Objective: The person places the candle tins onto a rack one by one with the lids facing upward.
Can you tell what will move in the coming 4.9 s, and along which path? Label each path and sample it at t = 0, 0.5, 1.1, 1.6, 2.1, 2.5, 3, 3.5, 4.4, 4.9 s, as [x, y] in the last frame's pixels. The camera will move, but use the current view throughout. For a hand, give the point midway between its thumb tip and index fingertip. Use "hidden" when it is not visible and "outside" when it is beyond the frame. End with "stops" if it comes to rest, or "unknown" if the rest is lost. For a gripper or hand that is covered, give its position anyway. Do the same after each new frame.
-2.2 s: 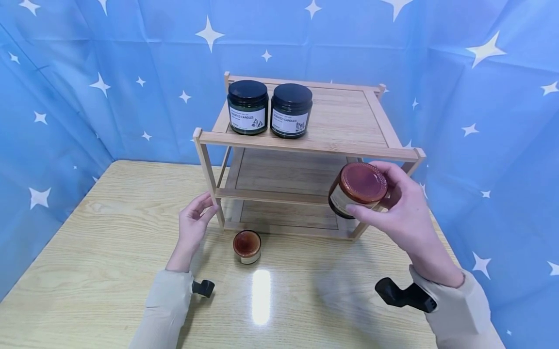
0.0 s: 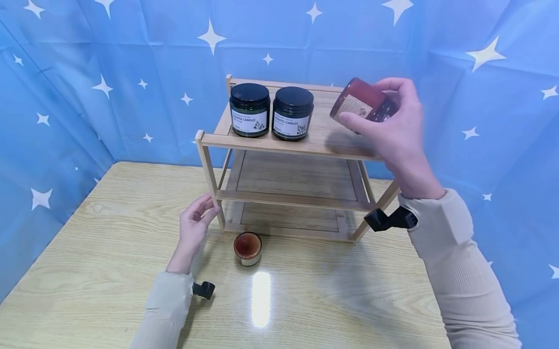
amber candle jar with black lid: [361, 106] [353, 108] [343, 112] [337, 116] stops
right hand: [363, 103] [360, 103] [345, 100] [337, 104] [338, 105] [349, 107] [360, 122] [355, 145] [309, 200] [292, 217]

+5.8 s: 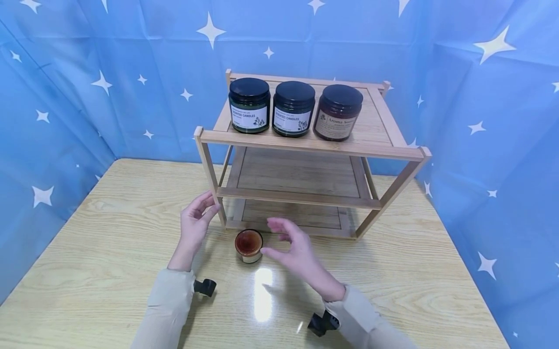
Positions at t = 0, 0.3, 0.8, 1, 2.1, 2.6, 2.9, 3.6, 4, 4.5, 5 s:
amber candle jar with black lid: [249, 246] [249, 246] [249, 246] [249, 246] [256, 244] [265, 243] [273, 242] [299, 240] [322, 234] [350, 225] [369, 220]
right hand: [271, 236] [270, 238] [262, 243] [258, 245] [261, 246] [270, 245] [279, 243] [306, 240] [328, 234] [356, 226] [376, 221]

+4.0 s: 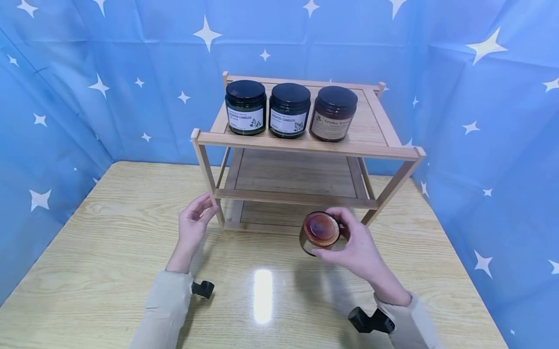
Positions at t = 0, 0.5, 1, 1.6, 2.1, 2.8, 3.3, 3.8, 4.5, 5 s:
amber candle jar with black lid: [320, 234] [347, 224] [365, 219] [385, 211] [412, 190] [437, 149] [434, 125] [417, 117] [403, 114] [387, 113]
right hand: [325, 234] [353, 225] [373, 220] [392, 212] [420, 190] [443, 145] [433, 117] [415, 113] [406, 111] [387, 107]

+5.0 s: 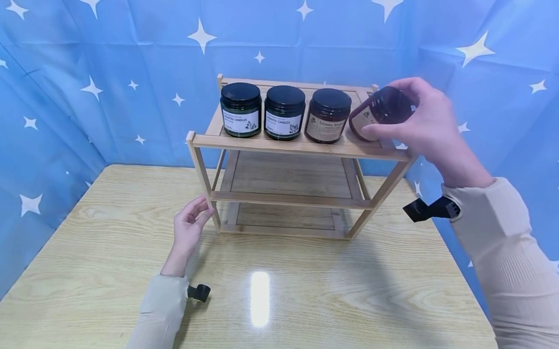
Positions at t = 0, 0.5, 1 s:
amber candle jar with black lid: [381, 114] [369, 118] [368, 119]
right hand: [381, 109] [369, 109] [384, 109]

